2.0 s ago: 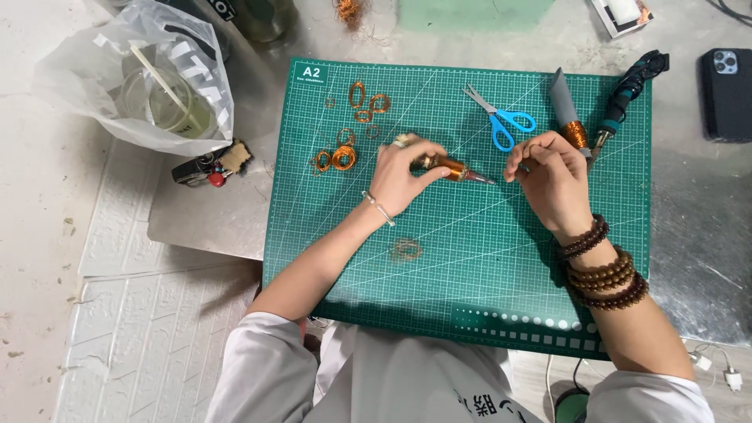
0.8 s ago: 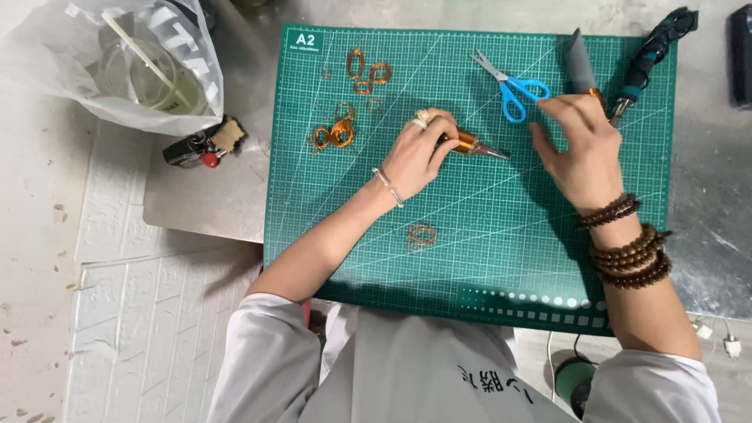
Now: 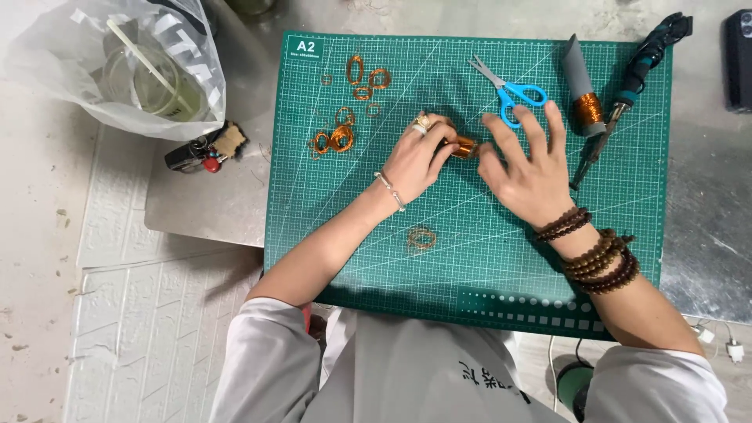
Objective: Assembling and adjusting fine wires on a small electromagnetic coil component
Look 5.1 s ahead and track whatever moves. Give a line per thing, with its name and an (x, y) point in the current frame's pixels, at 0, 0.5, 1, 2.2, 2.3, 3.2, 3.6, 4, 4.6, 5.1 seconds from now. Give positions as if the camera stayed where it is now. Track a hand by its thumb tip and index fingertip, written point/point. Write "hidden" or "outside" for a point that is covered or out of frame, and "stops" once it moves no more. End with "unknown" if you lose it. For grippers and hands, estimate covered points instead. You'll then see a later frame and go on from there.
right hand: (488, 146)/(488, 152) (507, 138)/(511, 147) (569, 114)/(574, 119) (520, 155)/(515, 120) (530, 145)/(527, 115) (506, 147)/(500, 142) (497, 149)/(491, 146) (494, 151)/(488, 148) (485, 148)/(488, 150) (489, 148)/(492, 155)

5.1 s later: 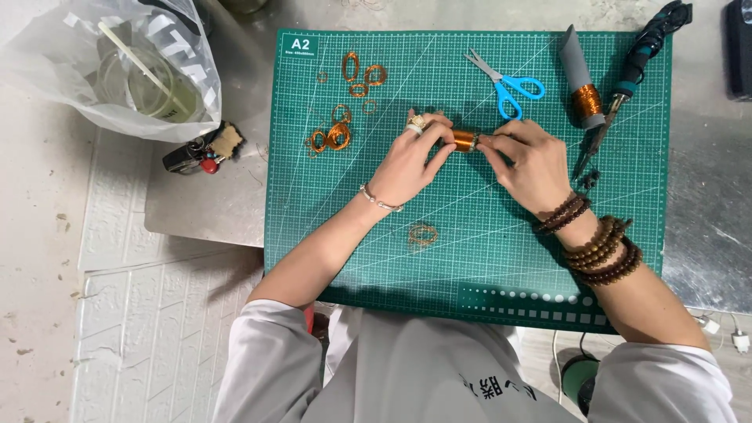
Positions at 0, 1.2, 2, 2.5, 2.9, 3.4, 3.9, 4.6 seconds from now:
copper coil component with pointed tip: (462, 140) (463, 143) (461, 140) (460, 140) (458, 138) (444, 138) (454, 133) (463, 135)
loose loop of fine copper wire: (422, 235) (422, 235) (422, 235) (422, 235) (422, 235) (387, 264) (398, 259) (433, 269)
left hand: (453, 147)/(452, 142) (452, 148)/(454, 139) (437, 145)/(448, 133) (429, 129)/(435, 130) (412, 117)/(417, 116) (442, 116)/(446, 115) (459, 142)/(446, 126) (472, 154)/(466, 125)
right hand: (486, 143)/(489, 150) (486, 146)/(486, 149) (486, 145)/(486, 145) (485, 143)/(480, 140) (481, 149)/(480, 137) (459, 164)/(451, 159) (484, 121)/(481, 118) (479, 116)/(477, 115)

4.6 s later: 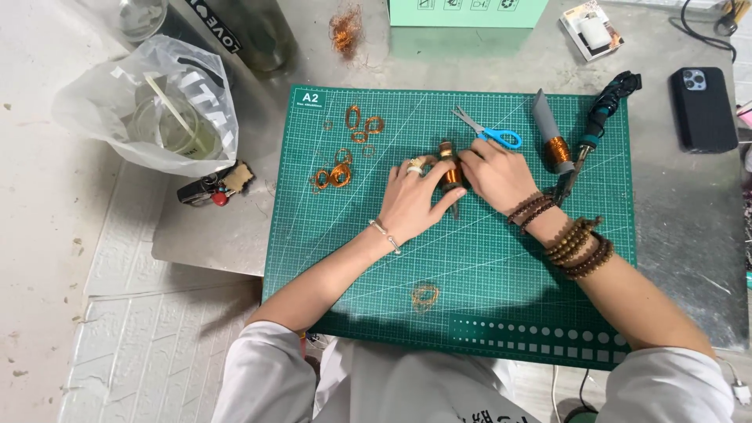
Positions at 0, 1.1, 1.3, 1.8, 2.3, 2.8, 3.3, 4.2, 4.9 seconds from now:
loose loop of fine copper wire: (425, 296) (367, 269) stops
right hand: (465, 160)/(464, 159) (467, 182)/(458, 183) (471, 185)/(465, 180) (469, 190)/(478, 197) (472, 189)/(481, 199) (470, 182)/(462, 188) (468, 187)/(480, 198) (481, 185)/(488, 190) (472, 187)/(478, 186)

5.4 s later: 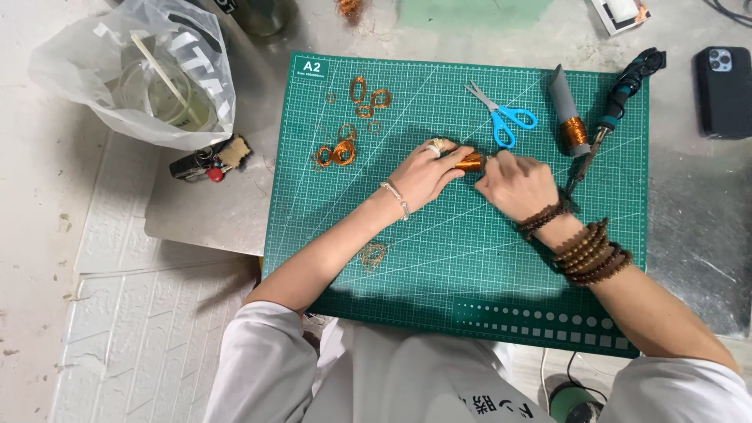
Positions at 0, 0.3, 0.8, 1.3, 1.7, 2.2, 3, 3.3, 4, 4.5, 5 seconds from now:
left hand: (462, 170)/(468, 149) (464, 169)/(469, 149) (463, 170)/(468, 148) (464, 173)/(470, 150) (459, 169)/(463, 149) (458, 171)/(464, 147) (352, 110)/(405, 76) (466, 178)/(471, 130) (432, 153)/(437, 154) (447, 173)/(453, 150) (448, 173)/(452, 154)
right hand: (492, 169)/(498, 175) (492, 173)/(495, 190) (487, 163)/(489, 168) (481, 171)/(493, 179) (516, 160)/(522, 168) (509, 161)/(504, 164) (616, 157)/(543, 107) (535, 193)/(474, 163) (518, 163)/(506, 161) (467, 170)/(473, 176) (463, 170)/(474, 179)

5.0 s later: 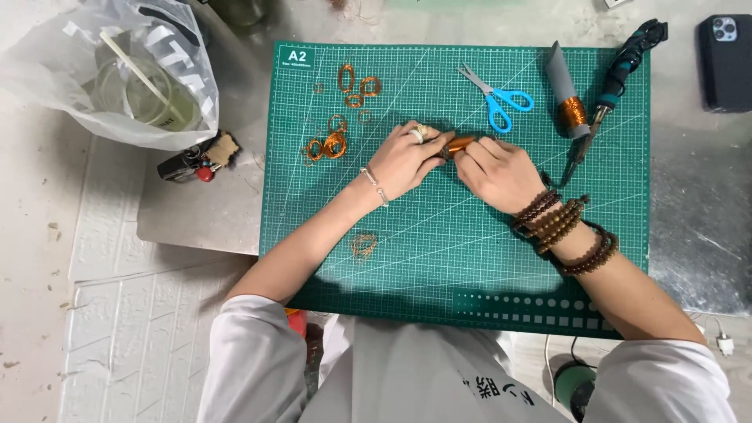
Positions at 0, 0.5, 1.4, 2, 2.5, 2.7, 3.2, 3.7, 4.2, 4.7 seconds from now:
left hand: (443, 161)/(446, 141) (443, 161)/(447, 145) (446, 146)/(449, 144) (451, 145)/(451, 137) (445, 150)/(444, 145) (447, 148)/(446, 146) (449, 140)/(448, 136) (442, 137)/(449, 130) (447, 142)/(453, 132) (454, 141)/(458, 134)
right hand: (458, 158)/(469, 166) (466, 156)/(472, 156) (467, 158)/(470, 140) stops

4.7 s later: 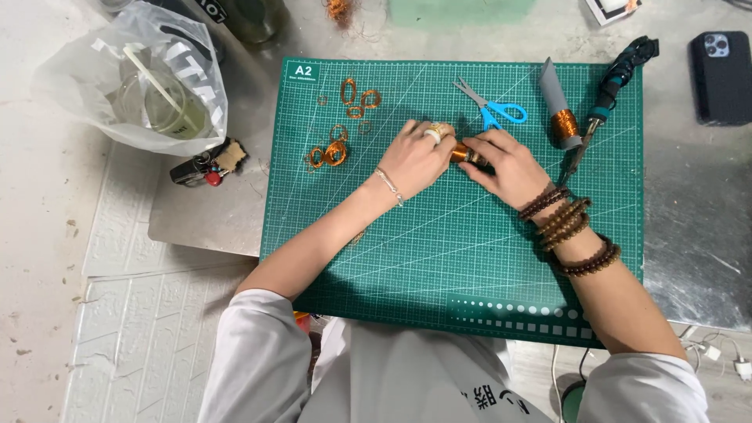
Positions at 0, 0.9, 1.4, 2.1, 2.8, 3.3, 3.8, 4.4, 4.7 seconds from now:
left hand: (449, 150)/(453, 144) (440, 158)/(451, 153) (443, 160)/(447, 152) (437, 154)/(441, 145) (440, 150)/(440, 144) (442, 146)/(431, 131) (441, 145)/(437, 144) stops
right hand: (463, 163)/(465, 145) (463, 151)/(462, 141) (453, 159)/(456, 144) (445, 162)/(451, 145) (455, 150)/(450, 138) (450, 155)/(447, 141) (446, 157)/(456, 134) (442, 162)/(465, 137) (450, 159)/(472, 134)

